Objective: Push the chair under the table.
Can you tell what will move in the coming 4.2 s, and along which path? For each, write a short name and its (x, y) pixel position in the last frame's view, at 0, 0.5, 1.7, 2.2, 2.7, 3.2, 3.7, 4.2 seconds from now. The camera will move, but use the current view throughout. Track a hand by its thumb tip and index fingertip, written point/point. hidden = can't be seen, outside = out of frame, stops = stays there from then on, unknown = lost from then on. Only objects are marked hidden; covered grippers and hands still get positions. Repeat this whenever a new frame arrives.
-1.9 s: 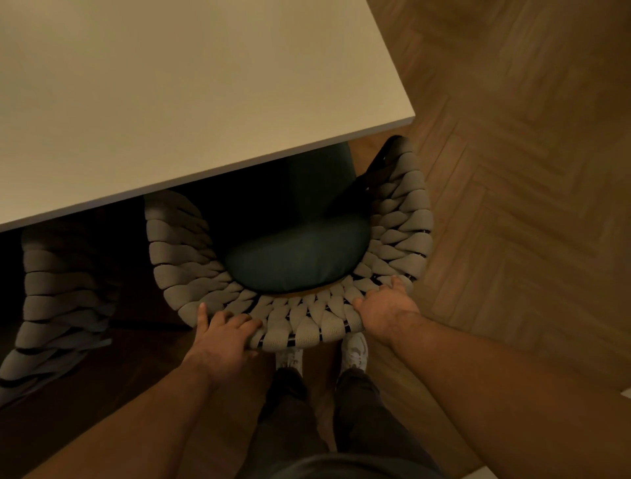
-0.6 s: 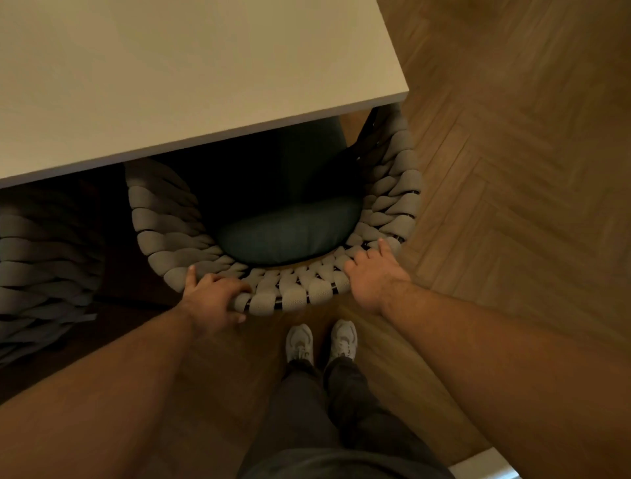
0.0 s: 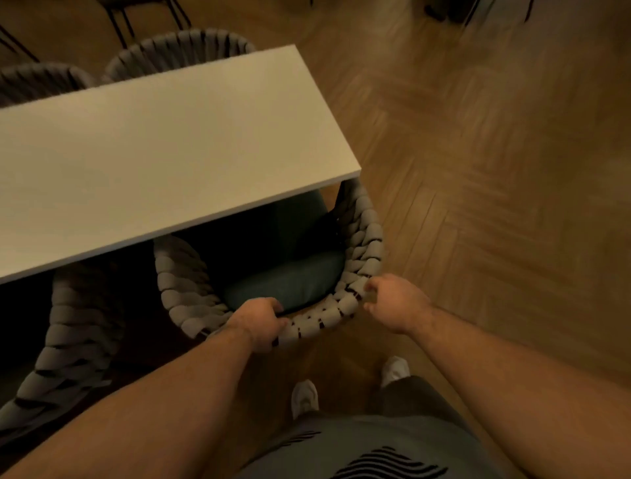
left hand: (287, 315)/(283, 306) (404, 207)/(397, 208) (382, 52)/(376, 55) (344, 5)/(341, 9) (283, 5)/(283, 5) outside outside (220, 19)/(217, 34)
right hand: (367, 298)/(367, 284) (496, 196)/(493, 187) (439, 39)/(437, 39) outside outside outside outside outside

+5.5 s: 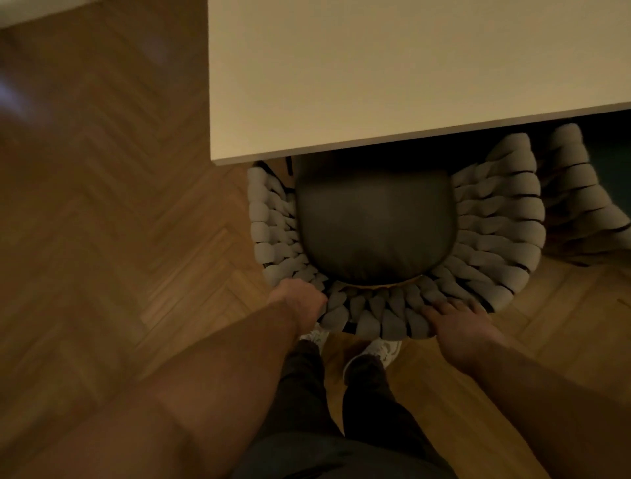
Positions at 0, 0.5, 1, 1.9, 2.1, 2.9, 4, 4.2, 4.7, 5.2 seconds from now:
woven chair with grey seat: (389, 237) (364, 232) (363, 228) (355, 212) stops
woven chair with teal seat: (590, 193) (590, 193) (590, 193) (590, 193) (590, 193) (590, 193) (590, 193) outside outside outside
left hand: (311, 313)/(315, 305) (284, 307)/(290, 293) (286, 306)/(282, 293) (314, 299)/(318, 283) (373, 301)/(379, 280) outside outside outside outside outside
right hand: (438, 322)/(416, 294) (407, 311)/(386, 288) (404, 307)/(389, 288) (428, 343)/(428, 317) (519, 379)/(521, 352) outside outside outside outside outside

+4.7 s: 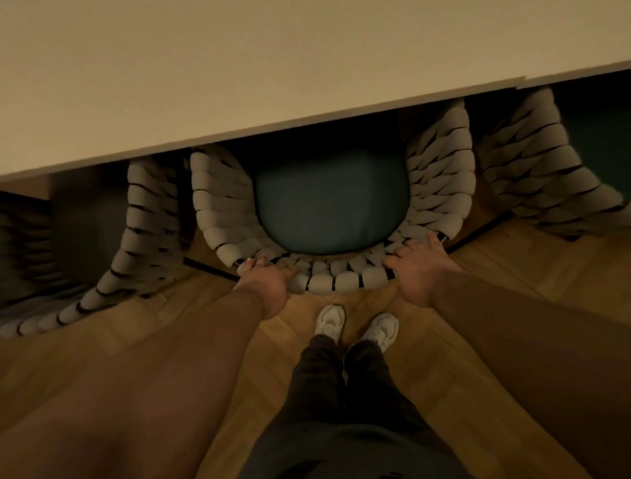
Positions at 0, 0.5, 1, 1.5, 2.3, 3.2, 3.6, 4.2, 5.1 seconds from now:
woven chair with teal seat: (332, 202) (341, 213) (353, 202) (354, 211) (360, 197) (378, 188) stops
left hand: (284, 288)/(297, 263) (290, 293)/(300, 274) (314, 284)/(320, 263) (312, 300)/(323, 277) (324, 284)/(334, 260) (347, 289)/(341, 283) (480, 282)/(481, 269) outside outside
right hand: (400, 278)/(386, 259) (409, 296)/(398, 274) (428, 279)/(420, 259) (434, 298)/(420, 275) (443, 272)/(433, 250) (466, 320)/(468, 298) outside outside outside

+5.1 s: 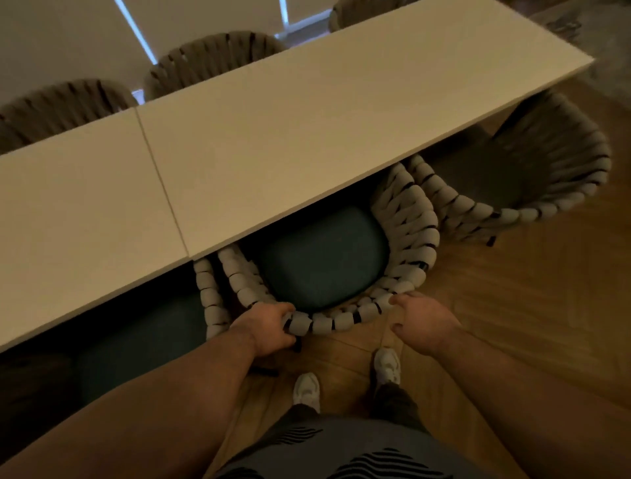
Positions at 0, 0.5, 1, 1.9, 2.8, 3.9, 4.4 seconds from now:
woven chair with teal seat: (330, 255) (338, 259) (341, 257) (331, 265) (316, 258) stops
left hand: (294, 338)/(294, 305) (328, 350)/(312, 311) (308, 330)/(306, 312) (300, 339)/(295, 322) (328, 299)/(323, 285) (562, 240)/(541, 215) (540, 203)/(530, 191)
right hand: (394, 322)/(390, 298) (406, 309)/(391, 282) (396, 304)/(376, 290) (382, 304)/(366, 301) (438, 270)/(437, 264) outside outside/(625, 173)

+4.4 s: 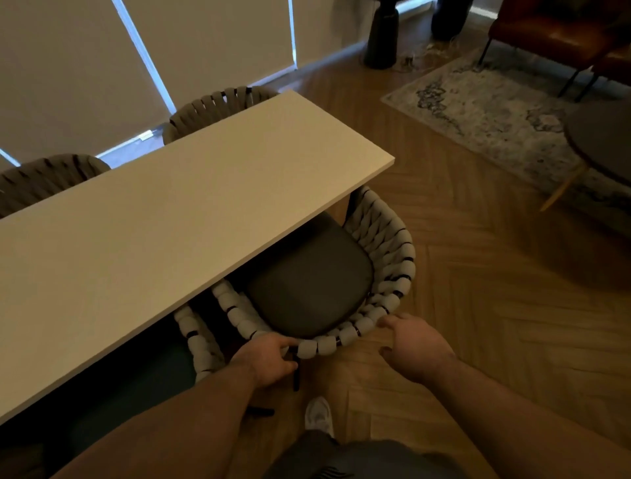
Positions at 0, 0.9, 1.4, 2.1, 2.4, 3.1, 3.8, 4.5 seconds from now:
woven chair with grey seat: (315, 277) (326, 273) (326, 272) (375, 272) (372, 255) (362, 246) (363, 244) (371, 238)
left hand: (297, 363)/(299, 338) (349, 336)/(332, 330) (350, 337)/(332, 333) (389, 352)/(380, 334) (385, 325)/(372, 309) (388, 303)/(371, 295) (389, 299)/(376, 291) (394, 292)/(382, 292)
right hand: (380, 344)/(376, 318) (397, 301)/(383, 288) (390, 317)/(380, 294) (454, 319)/(443, 306) (447, 294)/(439, 285) (431, 269)/(418, 259) (430, 269)/(419, 259) (459, 236)/(446, 230)

